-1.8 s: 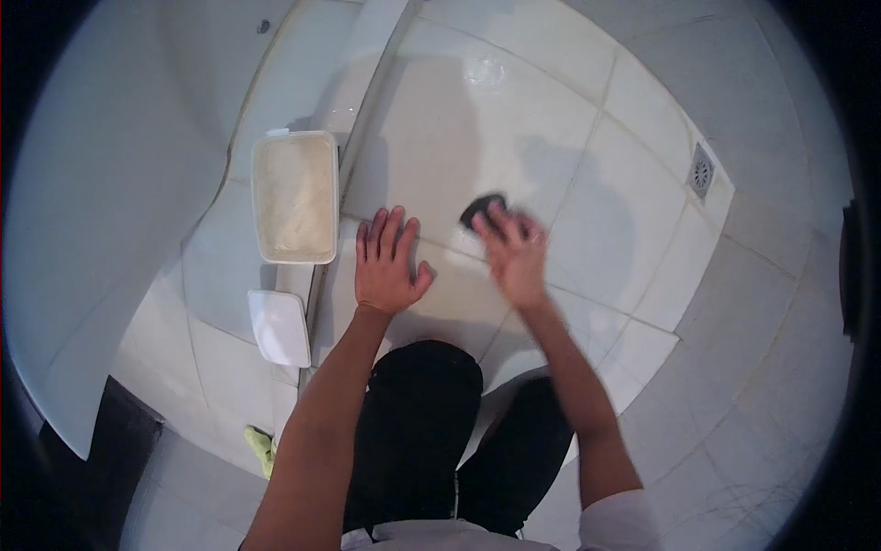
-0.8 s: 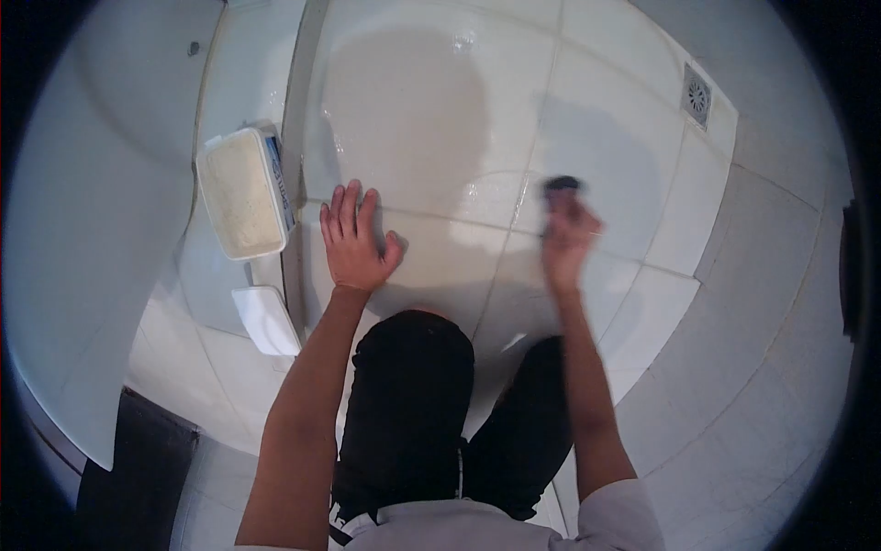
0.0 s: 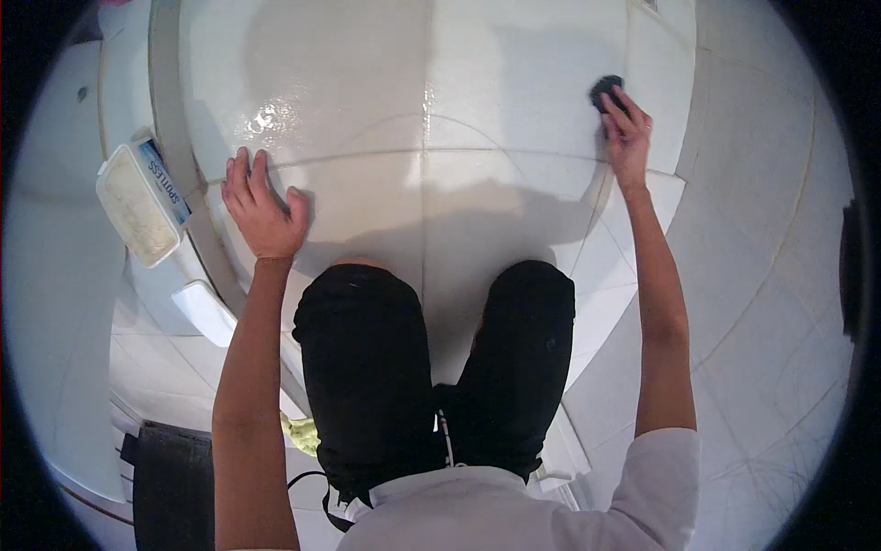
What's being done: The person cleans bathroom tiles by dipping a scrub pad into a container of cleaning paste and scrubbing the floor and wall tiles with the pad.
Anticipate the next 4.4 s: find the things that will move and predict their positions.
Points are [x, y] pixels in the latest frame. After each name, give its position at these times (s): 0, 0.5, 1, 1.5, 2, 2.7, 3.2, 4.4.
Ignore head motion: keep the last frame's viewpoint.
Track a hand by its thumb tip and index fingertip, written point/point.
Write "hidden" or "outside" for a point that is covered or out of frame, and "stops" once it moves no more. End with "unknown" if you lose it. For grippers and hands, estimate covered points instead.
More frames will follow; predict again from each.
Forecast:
black scrub pad: [607, 95] [373, 127] [588, 112] [597, 133] [647, 160] [611, 199] [619, 153] [623, 121]
left hand: [289, 189]/[261, 152] [290, 189]/[261, 152] [289, 188]/[262, 152] [312, 157]/[286, 124] [501, 207]/[415, 143] [495, 213]/[414, 150] stops
right hand: [602, 115]/[592, 95] [399, 161]/[374, 144] [581, 135]/[579, 116] [572, 154]/[571, 132] [635, 175]/[640, 158] [605, 217]/[610, 192] [608, 184]/[614, 151] [614, 145]/[617, 110]

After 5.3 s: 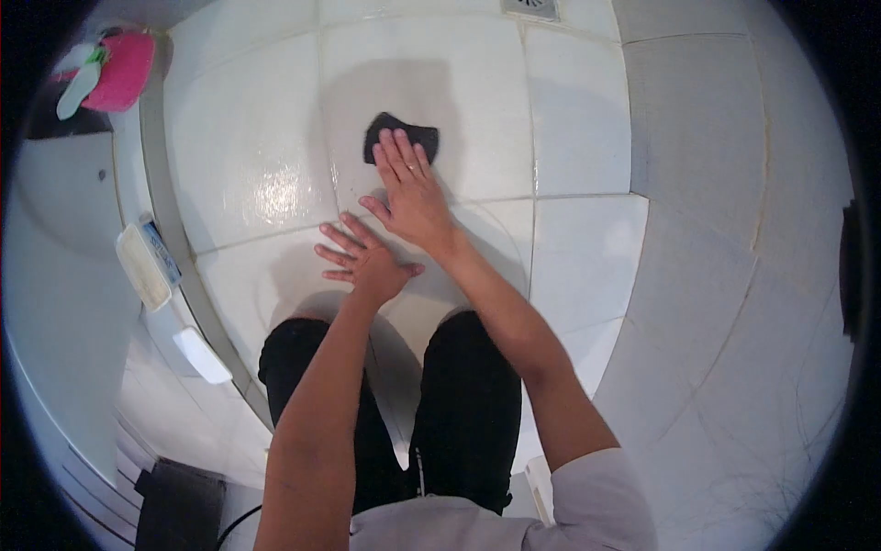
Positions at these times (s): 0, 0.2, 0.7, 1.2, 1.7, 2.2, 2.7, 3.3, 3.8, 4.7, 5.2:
black scrub pad: [401, 141] [553, 77] [373, 51] [539, 35] [576, 1] outside outside outside hidden hidden hidden
right hand: [383, 187]/[398, 137] [505, 95]/[540, 70] [347, 92]/[364, 45] [496, 60]/[525, 38] outside [559, 5]/outside outside outside unknown

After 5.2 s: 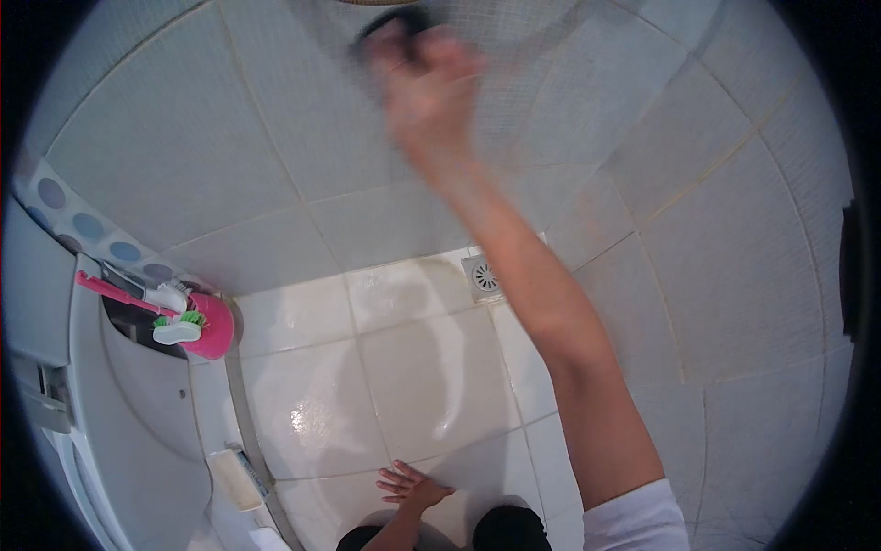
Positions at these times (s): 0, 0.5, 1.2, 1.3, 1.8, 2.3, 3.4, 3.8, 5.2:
black scrub pad: [394, 33] [320, 47] [477, 58] [477, 76] [471, 21] [451, 48] [383, 2] hidden [662, 397]
left hand: [456, 487]/[389, 465] [456, 486]/[390, 464] [456, 488]/[390, 465] [455, 487]/[389, 465] [454, 486]/[390, 465] [455, 488]/[391, 464] [452, 488]/[395, 464] [451, 488]/[393, 464] [111, 459]/[113, 429]
right hand: [459, 55]/[465, 26] [354, 68]/[354, 42] [460, 91]/[454, 51] [458, 101]/[455, 60] [440, 74]/[447, 26] [408, 80]/[437, 29] [362, 37]/outside unknown

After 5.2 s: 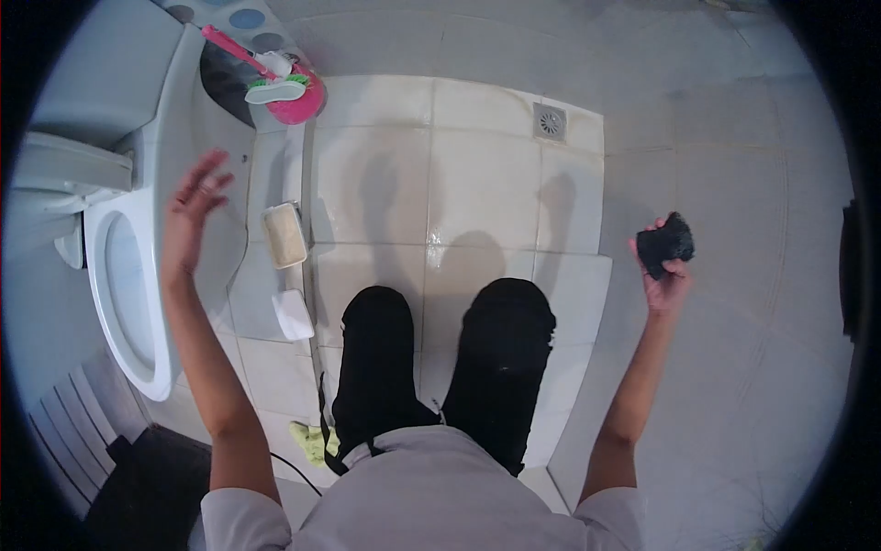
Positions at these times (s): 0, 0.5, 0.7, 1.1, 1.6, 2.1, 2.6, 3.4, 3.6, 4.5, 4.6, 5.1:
black scrub pad: [665, 245] [761, 246] [757, 244] [751, 245] [612, 181] [562, 203] [371, 216] [340, 238] [343, 213] hidden hidden hidden
left hand: [213, 180]/[218, 155] [159, 329]/[144, 291] [173, 361]/[159, 324] [235, 397]/[226, 377] [324, 222]/[329, 204] [413, 221]/[420, 204] [441, 227]/[423, 195] [437, 226]/[421, 203] [424, 221]/[404, 200] [480, 230]/[425, 187] [483, 226]/[423, 187] [478, 223]/[427, 189]
right hand: [667, 267]/[671, 219] [761, 258]/[763, 225] [762, 259]/[761, 220] [758, 255]/[752, 223] [636, 157]/[599, 159] [557, 197]/[552, 190] [386, 224]/[376, 214] [356, 248]/[349, 247] [358, 222]/[343, 209] unknown

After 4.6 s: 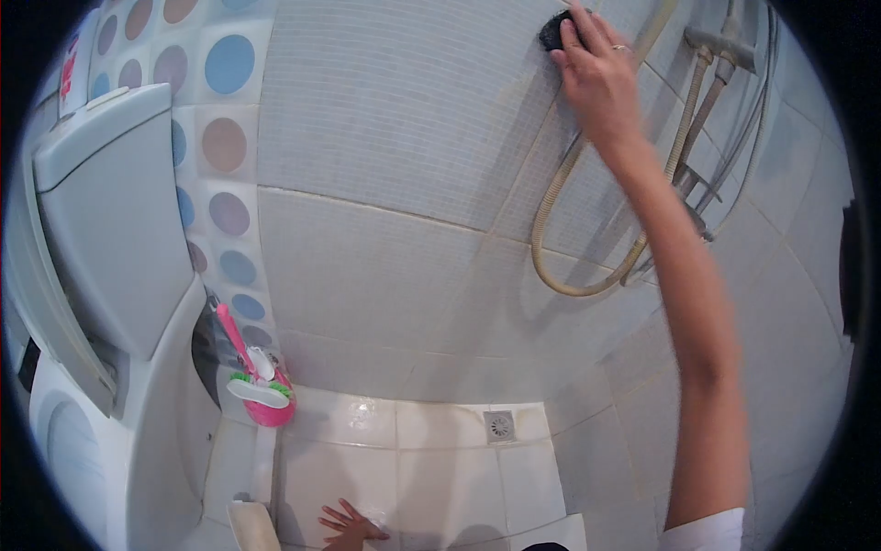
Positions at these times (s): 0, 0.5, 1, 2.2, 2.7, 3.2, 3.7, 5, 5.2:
black scrub pad: [560, 32] [500, 21] [485, 24] outside outside outside outside outside outside
left hand: [394, 534]/[333, 503] [389, 531]/[337, 504] [391, 533]/[332, 501] [388, 534]/[338, 504] [389, 537]/[336, 504] [384, 517]/[330, 503] unknown
right hand: [560, 64]/[558, 33] [527, 46]/[521, 12] [493, 48]/[476, 25] outside outside outside outside [323, 11]/outside [458, 59]/outside

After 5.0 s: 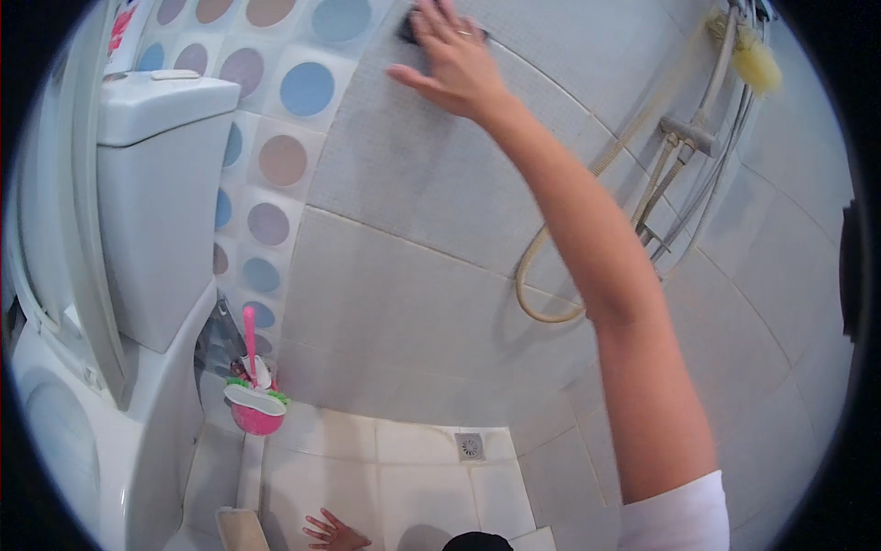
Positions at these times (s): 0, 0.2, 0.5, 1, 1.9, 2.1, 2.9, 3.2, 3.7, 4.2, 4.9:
black scrub pad: [434, 26] [516, 94] [547, 49] [580, 64] [582, 104] [573, 38] [613, 85] [604, 104] [613, 114] [621, 124] [541, 183]
left hand: [373, 540]/[322, 509] [373, 542]/[323, 511] [371, 540]/[320, 510] [374, 512]/[334, 487] [462, 176]/[517, 97] stops
right hand: [407, 75]/[438, 15] [497, 140]/[511, 82] [497, 76]/[543, 36] [537, 86]/[582, 55] [575, 135]/[585, 98] [566, 66]/[583, 36] [602, 105]/[611, 73] [566, 103]/[613, 97] unknown

